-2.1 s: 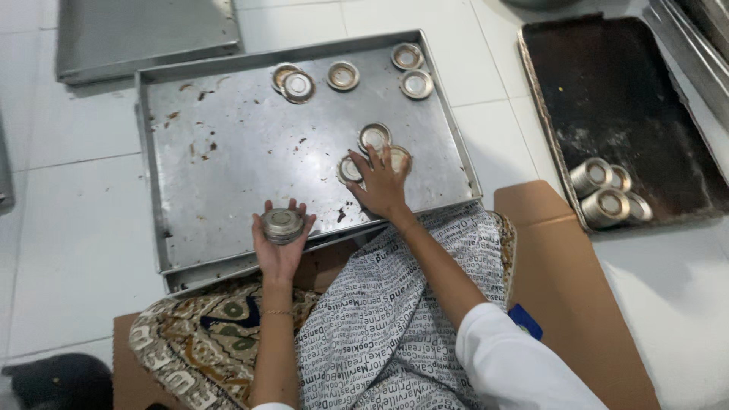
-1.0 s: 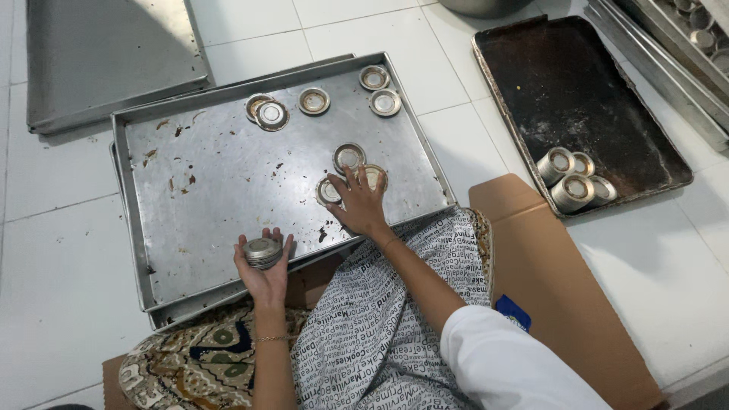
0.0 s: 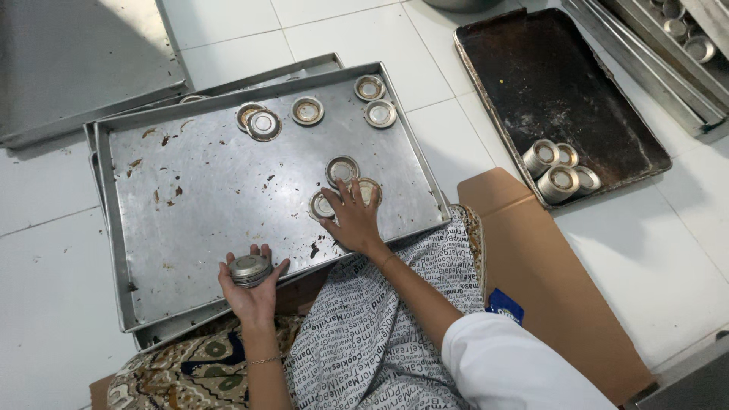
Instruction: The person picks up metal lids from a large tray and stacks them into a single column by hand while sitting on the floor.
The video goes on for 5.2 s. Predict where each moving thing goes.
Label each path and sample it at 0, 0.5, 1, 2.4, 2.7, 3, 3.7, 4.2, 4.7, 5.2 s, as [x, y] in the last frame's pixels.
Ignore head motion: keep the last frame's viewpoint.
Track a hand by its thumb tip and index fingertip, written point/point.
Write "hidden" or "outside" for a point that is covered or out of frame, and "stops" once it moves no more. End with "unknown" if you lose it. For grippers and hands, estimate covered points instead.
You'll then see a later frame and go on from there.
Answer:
stack of metal lids: [249, 270] [249, 268] [250, 269] [269, 247] [269, 254] [276, 253] [289, 252] [304, 250] [313, 243] [314, 237]
round metal lid: [323, 205] [324, 204] [318, 223] [261, 254] [275, 249] [289, 262] [303, 256] [303, 248] hidden hidden
round metal lid: [342, 172] [342, 172] [300, 190] [277, 215] stops
stained metal lid: [366, 192] [366, 192] [360, 185] [348, 220] stops
left hand: [222, 270]/[231, 264] [224, 268]/[234, 265] [224, 268]/[233, 260] [241, 240]/[278, 243] [248, 245]/[278, 247] [254, 244]/[279, 253] [272, 238]/[284, 241] [285, 237]/[309, 231] [290, 227]/[316, 218] [296, 225]/[317, 213]
right hand: [321, 228]/[323, 197] [321, 224]/[324, 193] [310, 214]/[314, 186] [289, 251]/[266, 246] [294, 250]/[274, 243] [305, 268]/[284, 262] [314, 264]/[302, 260] [299, 235]/[293, 230] [306, 278]/[298, 225] [303, 257]/[306, 222]

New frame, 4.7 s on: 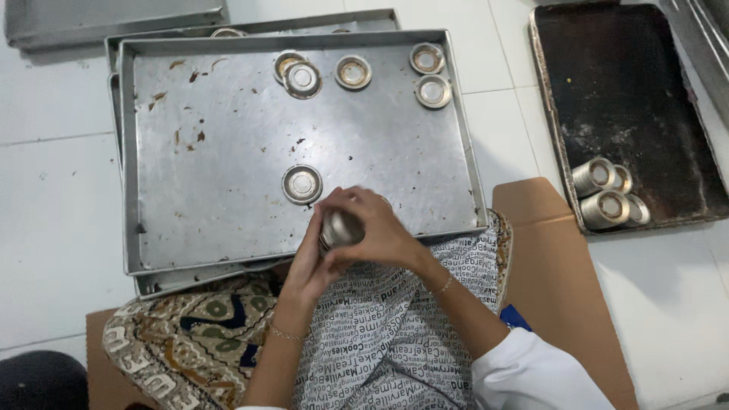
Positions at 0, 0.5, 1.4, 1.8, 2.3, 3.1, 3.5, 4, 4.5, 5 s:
stack of metal lids: [339, 229] [341, 222] [352, 234] [358, 245] [354, 244] [321, 254] [312, 255] [322, 236] [323, 230] [348, 241]
round metal lid: [369, 217] [369, 217] [369, 217] hidden hidden [363, 218] [371, 200] [327, 222] [370, 270] [361, 226]
left hand: [317, 207]/[345, 200] [324, 205]/[347, 193] [332, 215]/[357, 209] [344, 223]/[356, 211] [327, 218]/[364, 209] [299, 240]/[318, 229] [292, 241]/[308, 230] [306, 218]/[325, 201] [317, 219]/[310, 210] [337, 223]/[348, 210]
right hand: [328, 269]/[327, 208] [327, 245]/[336, 204] [370, 224]/[359, 200] [363, 234]/[354, 205] [357, 234]/[335, 224] [356, 229]/[380, 194] [367, 215]/[376, 194] [355, 257]/[329, 248] [384, 283]/[390, 272] [365, 233]/[353, 215]

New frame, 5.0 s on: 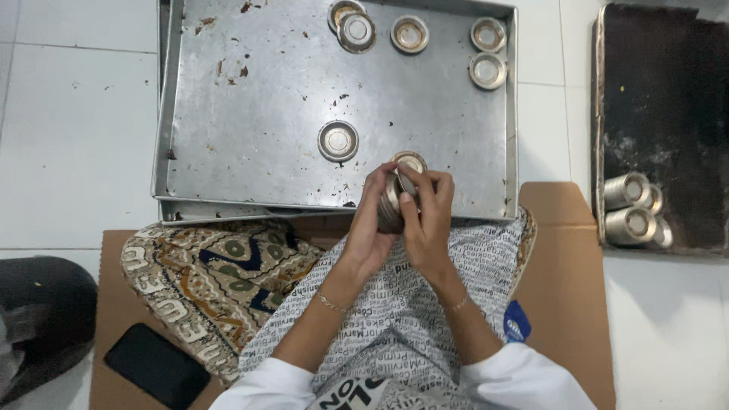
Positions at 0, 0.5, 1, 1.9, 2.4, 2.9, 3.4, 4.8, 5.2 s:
stack of metal lids: [391, 203] [393, 213] [369, 202] [383, 209] [395, 217] [398, 223] [376, 221] [364, 246] [347, 257]
round metal lid: [407, 190] [402, 190] [448, 268] [417, 236] hidden hidden hidden hidden hidden
left hand: [383, 182]/[393, 173] [382, 188]/[391, 181] [355, 182]/[348, 192] [378, 190]/[368, 197] [384, 187]/[403, 178] [378, 194]/[403, 198] [366, 190]/[397, 181] [342, 221]/[378, 208] [335, 230]/[349, 220]
right hand: [413, 197]/[402, 178] [405, 200]/[404, 186] [492, 248]/[479, 264] [420, 236]/[430, 259] [413, 190]/[408, 174] [368, 258]/[386, 197] [454, 232]/[482, 187] [428, 272]/[466, 220] [354, 211]/[355, 182]

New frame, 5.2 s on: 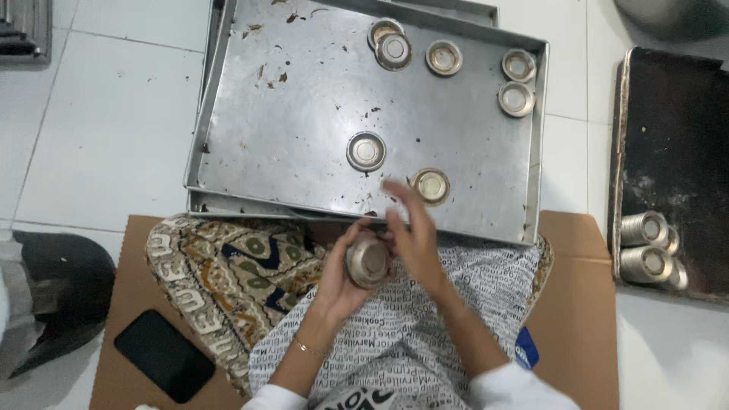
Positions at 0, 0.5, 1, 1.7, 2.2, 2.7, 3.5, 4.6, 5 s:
stack of metal lids: [368, 261] [316, 198] [306, 172] [308, 172] [313, 168] [371, 198] [373, 204] [358, 194] [369, 203]
round metal lid: [366, 151] [348, 132] [379, 46] hidden hidden hidden hidden hidden hidden
round metal lid: [393, 50] [393, 50] [391, 50] [387, 50] [369, 116] [423, 203] [394, 211] [401, 193] [449, 247]
stained metal lid: [385, 35] [385, 35] [385, 35] [398, 28] hidden hidden hidden hidden hidden
left hand: [359, 233]/[372, 225] [299, 178]/[315, 174] [292, 161]/[298, 153] [291, 162]/[299, 153] [293, 159]/[304, 152] [354, 180]/[363, 173] [363, 181]/[382, 196] [338, 173]/[334, 181] [348, 190]/[345, 196]
right hand: [383, 215]/[383, 188] [348, 147]/[341, 130] [359, 65]/[379, 19] [385, 45]/[401, 33] [377, 114]/[372, 100] [440, 196]/[429, 188] [408, 216]/[397, 214] [413, 199]/[395, 192] [444, 255]/[443, 239]

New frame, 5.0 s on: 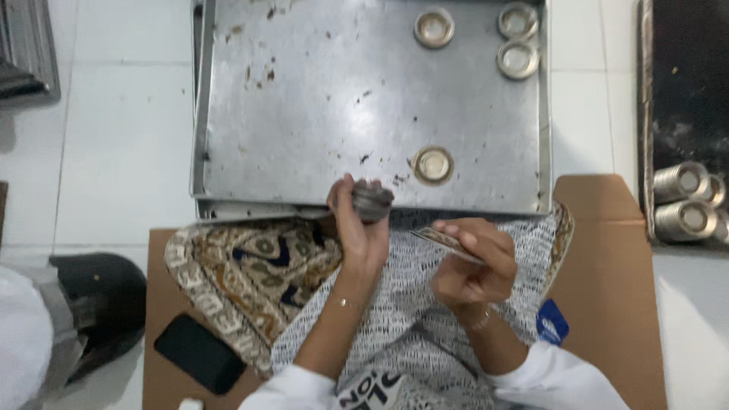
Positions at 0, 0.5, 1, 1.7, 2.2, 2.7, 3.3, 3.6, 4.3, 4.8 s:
stack of metal lids: [371, 202] [365, 210] [366, 233] [330, 177] stops
stained metal lid: [433, 165] [433, 165] [433, 165] [440, 93] [437, 40] hidden hidden hidden hidden hidden
round metal lid: [447, 243] [375, 228] hidden hidden hidden hidden hidden hidden hidden hidden
stained metal lid: [434, 28] [434, 28] [434, 28] [434, 28] [437, 34] [399, 122] [399, 122] [399, 122] [383, 113] [384, 137]
stained metal lid: [517, 20] [517, 20] [517, 20] [517, 20] [517, 20] [508, 42] [439, 130] [434, 127] hidden hidden
round metal lid: [517, 59] [517, 59] [517, 59] [517, 59] [517, 59] [498, 103] [475, 153] [435, 126] hidden hidden
left hand: [348, 192]/[347, 198] [343, 196]/[345, 208] [351, 212]/[359, 209] [312, 160]/[327, 155] [313, 167]/[326, 160] [314, 165]/[326, 159] stops
right hand: [443, 252]/[440, 235] [388, 238]/[374, 239] [390, 225]/[391, 191] [430, 92]/[440, 85] [430, 35]/[452, 11] [478, 77]/[501, 56] [459, 172]/[472, 136] [424, 159]/[424, 113] [373, 142]/[386, 98] [367, 157]/[390, 118]

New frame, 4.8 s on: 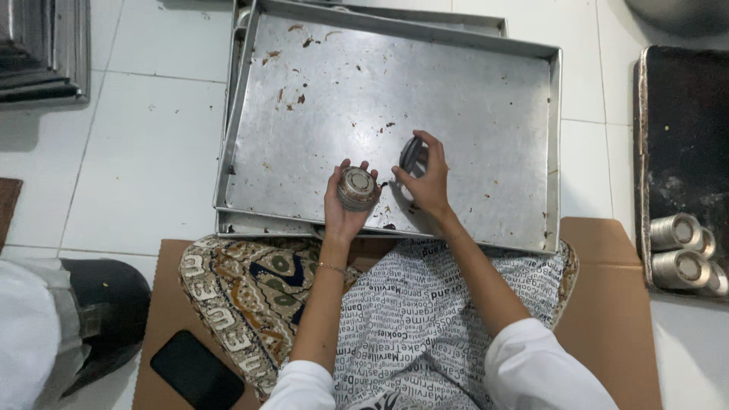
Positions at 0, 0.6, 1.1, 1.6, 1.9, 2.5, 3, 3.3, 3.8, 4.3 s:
stack of metal lids: [357, 188] [358, 185] [370, 206] [387, 212] [398, 203] [396, 182] [420, 206] [412, 195] [403, 198] [419, 223]
stained metal lid: [410, 155] [413, 157] [413, 197] [420, 234] [411, 206] [445, 157] hidden hidden hidden hidden
left hand: [339, 172]/[349, 167] [342, 170]/[352, 165] [361, 188]/[377, 183] [377, 193]/[384, 193] [389, 183]/[395, 180] [383, 162]/[387, 160] [420, 180]/[422, 171] [397, 174]/[415, 180] [389, 176]/[413, 171] [406, 193]/[426, 188]
right hand: [391, 173]/[417, 138] [391, 163]/[394, 138] [415, 171]/[402, 163] [438, 197]/[425, 203] [428, 164]/[425, 177] [439, 126]/[435, 142] [411, 149]/[404, 148] [390, 209]/[395, 172] [644, 191]/[632, 159] [403, 238]/[419, 192]

